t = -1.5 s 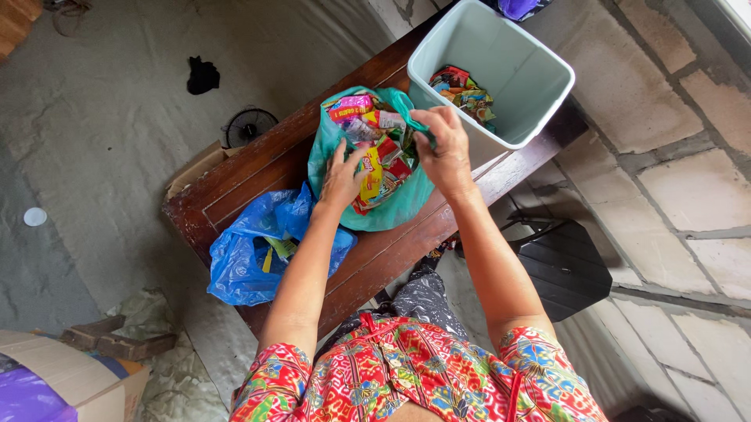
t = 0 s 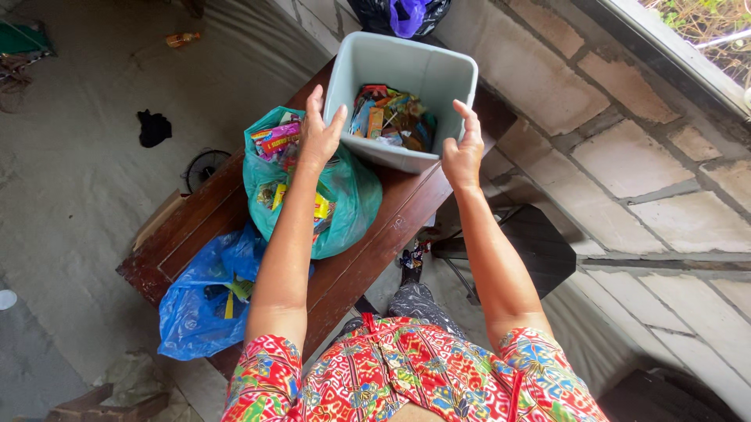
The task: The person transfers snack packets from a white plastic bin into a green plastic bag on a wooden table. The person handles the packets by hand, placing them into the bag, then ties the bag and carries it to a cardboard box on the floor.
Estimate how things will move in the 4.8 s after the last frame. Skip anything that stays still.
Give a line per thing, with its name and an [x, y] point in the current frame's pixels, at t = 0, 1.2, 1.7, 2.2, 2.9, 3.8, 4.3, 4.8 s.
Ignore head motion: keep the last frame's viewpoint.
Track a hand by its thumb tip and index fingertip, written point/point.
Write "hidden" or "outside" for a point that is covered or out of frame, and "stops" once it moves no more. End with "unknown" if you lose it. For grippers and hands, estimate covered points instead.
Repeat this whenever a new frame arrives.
white plastic bin: [400, 101] [450, 106] [450, 100] [450, 101] [447, 77] [433, 78] stops
bunch of snack packets with brown and white wrapper: [391, 117] [422, 112] [420, 115] [420, 121] [411, 100] [460, 31] [401, 57] [305, 143]
left hand: [343, 108]/[318, 85] [382, 120]/[370, 99] [383, 115]/[371, 93] [383, 119]/[371, 98] [381, 88]/[369, 65] [326, 106]/[311, 86] [294, 187]/[271, 165] [245, 194]/[245, 194]
right hand: [453, 141]/[457, 101] [403, 110]/[389, 77] [409, 118]/[402, 106] [412, 120]/[403, 111] [437, 93]/[420, 82] [476, 49]/[482, 35] [423, 70]/[427, 58] [330, 154]/[330, 137]

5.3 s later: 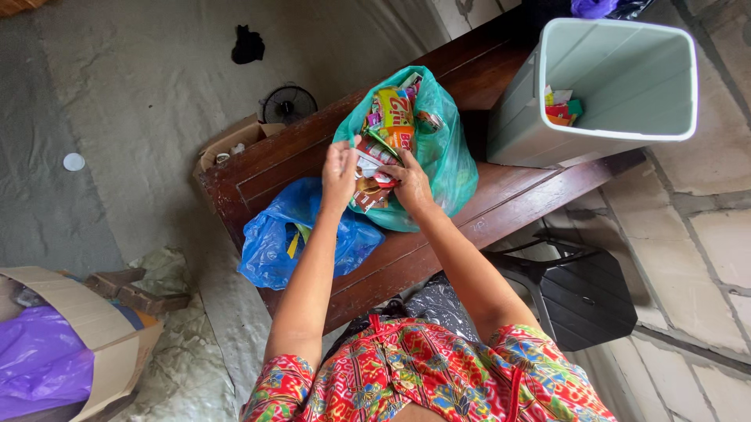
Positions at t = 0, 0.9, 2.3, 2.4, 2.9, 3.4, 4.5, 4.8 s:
white plastic bin: [601, 89] [601, 89] [601, 89] [601, 89] [601, 89] [601, 89] [601, 89] [616, 114]
green plastic bag: [405, 150] [400, 148] [436, 166] [431, 176] [415, 181] [416, 180] [426, 168] [426, 168]
bunch of snack packets with brown and white wrapper: [383, 150] [395, 132] [432, 159] [431, 172] [416, 192] [416, 194] [426, 171] [426, 171]
left hand: [355, 151]/[355, 144] [383, 170]/[378, 152] [372, 138]/[363, 116] [389, 145]/[374, 130] [411, 179]/[396, 155] [411, 176]/[397, 160] [408, 153]/[393, 138] [470, 138]/[453, 109]
right hand: [391, 180]/[381, 168] [433, 145]/[439, 138] [529, 120]/[525, 121] [497, 128]/[512, 121] [436, 169]/[449, 153] [432, 171]/[440, 158] [530, 132]/[555, 110] [551, 154]/[553, 155]

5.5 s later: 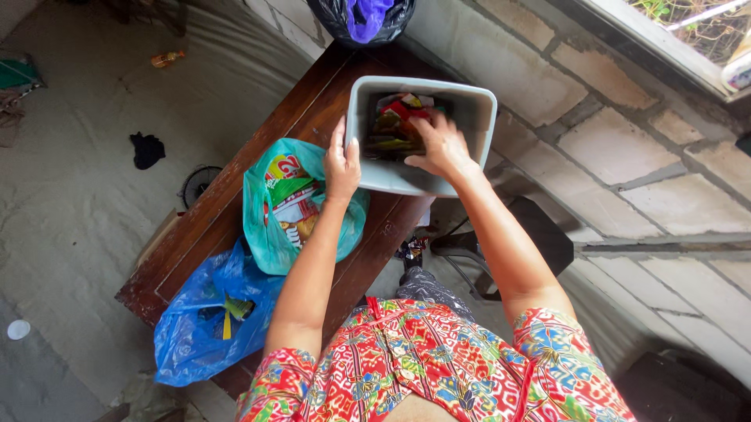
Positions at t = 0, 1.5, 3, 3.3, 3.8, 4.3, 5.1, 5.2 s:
white plastic bin: [421, 135] [408, 102] stops
bunch of yellow, red and orange snack packets: [401, 122] [396, 94] [311, 182] [310, 192] [279, 203] [295, 203] [283, 196] [283, 196]
left hand: [354, 139]/[343, 116] [352, 117]/[335, 105] [273, 226]/[263, 220] [233, 217]/[237, 216] [233, 222]/[239, 219] [313, 219]/[295, 193] [300, 173]/[282, 153] [313, 156]/[296, 135]
right hand: [411, 162]/[413, 117] [419, 93]/[416, 82] [331, 177]/[331, 158] [328, 191]/[330, 174] [277, 199]/[283, 168] [349, 179]/[344, 176] [419, 129]/[429, 107] [444, 116]/[469, 91]

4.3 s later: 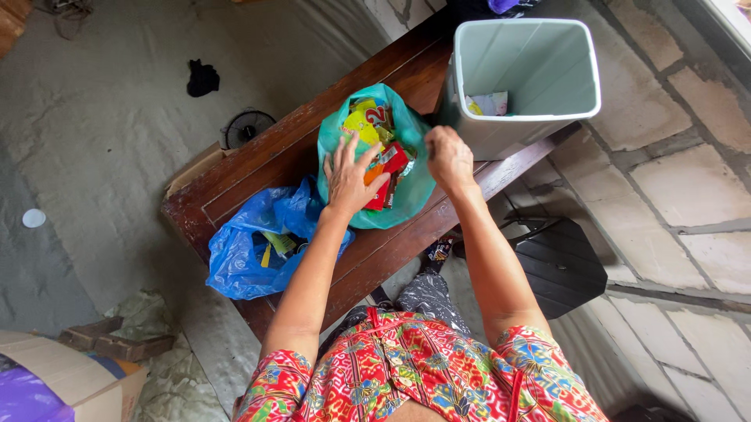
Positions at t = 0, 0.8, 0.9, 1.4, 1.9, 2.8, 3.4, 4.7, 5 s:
white plastic bin: [521, 80] [521, 80] [521, 80] [521, 86] [530, 88] [532, 67] [504, 76] [545, 41] [539, 45]
bunch of yellow, red and orange snack packets: [378, 152] [364, 142] stops
bunch of wrappers with pale lilac paper: [487, 104] [487, 104] [487, 104] [504, 107] hidden hidden hidden [454, 153] [454, 153]
left hand: [388, 175]/[379, 144] [399, 121]/[387, 98] [418, 107]/[406, 83] [464, 79]/[446, 53] [477, 83]/[471, 89] [476, 107]/[469, 83] [435, 137]/[437, 107] [465, 92]/[467, 69] [457, 101]/[457, 78]
right hand: [432, 145]/[429, 140] [532, 108]/[555, 86] [556, 103]/[595, 82] [601, 100]/[609, 73] [587, 91]/[582, 73] [526, 133]/[554, 111] [484, 156]/[522, 124] [525, 128]/[564, 89] [519, 134]/[564, 92]

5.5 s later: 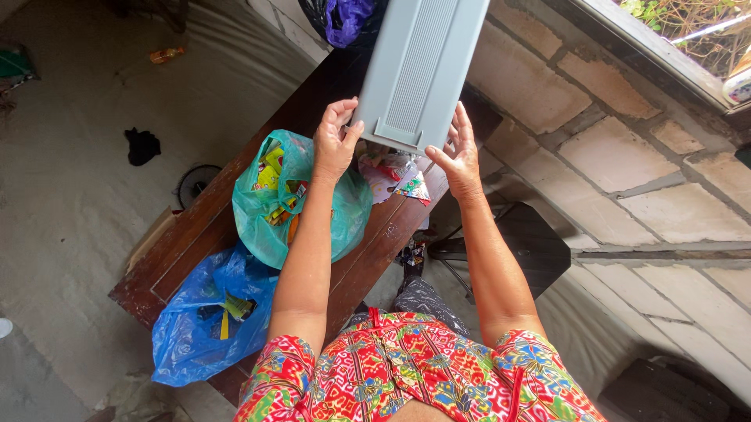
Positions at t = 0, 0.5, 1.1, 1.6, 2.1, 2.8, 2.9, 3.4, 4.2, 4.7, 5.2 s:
white plastic bin: [420, 61] [428, 97] [437, 74] [438, 49] [443, 47] [451, 45] stops
bunch of wrappers with pale lilac paper: [385, 173] [385, 173] [385, 173] [385, 173] [385, 173] [379, 175] [377, 172] [372, 166] [377, 164] [335, 138] [281, 181]
left hand: [361, 123]/[355, 104] [388, 98]/[385, 83] [398, 80]/[394, 85] [400, 61]/[400, 61] [371, 130]/[359, 122] [362, 168]/[344, 143] [363, 168]/[340, 142] [365, 183]/[348, 153] [361, 165]/[363, 162] [317, 146]/[319, 140] [265, 198]/[263, 198]
right hand: [426, 152]/[460, 103] [478, 107]/[484, 81] [477, 63]/[490, 44] [485, 64]/[489, 47] [472, 92]/[488, 77] [388, 194]/[400, 143] [388, 196]/[393, 143] [384, 188]/[372, 135] [384, 161]/[385, 151] [341, 140]/[344, 130] [281, 178]/[284, 169]

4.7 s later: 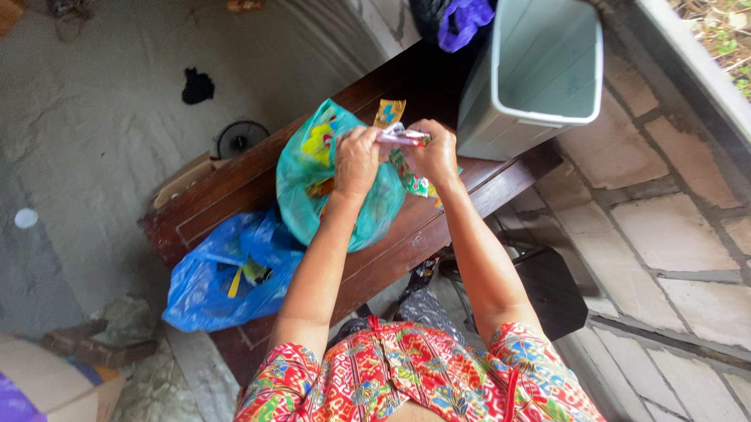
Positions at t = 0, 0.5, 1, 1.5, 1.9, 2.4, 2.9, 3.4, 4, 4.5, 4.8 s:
green plastic bag: [338, 178] [338, 178] [338, 178] [326, 184] [333, 179] [323, 183] [322, 182] [328, 176] stops
bunch of wrappers with pale lilac paper: [399, 138] [331, 168] [366, 162] [330, 159] [333, 161] [309, 187] stops
bunch of small teal and red wrappers: [420, 183] [420, 183] [420, 183] [420, 183] [420, 183] [420, 183] [420, 183] [420, 183] [441, 181] stops
left hand: [378, 141]/[381, 135] [313, 177]/[310, 175] [333, 214]/[332, 195] [297, 198]/[316, 191] [276, 188]/[275, 174] [262, 195]/[254, 174] [279, 189]/[259, 167] [298, 185]/[268, 160] [417, 192]/[417, 166] [436, 197]/[437, 158] [439, 190]/[440, 155]
right hand: [403, 141]/[408, 132] [333, 162]/[338, 154] [376, 158]/[381, 154] [342, 162]/[348, 150] [347, 167]/[347, 153] [317, 182]/[312, 140] [362, 182]/[362, 164] [398, 169]/[412, 145] [448, 208]/[467, 182] [450, 205]/[459, 177] [452, 199]/[461, 175]

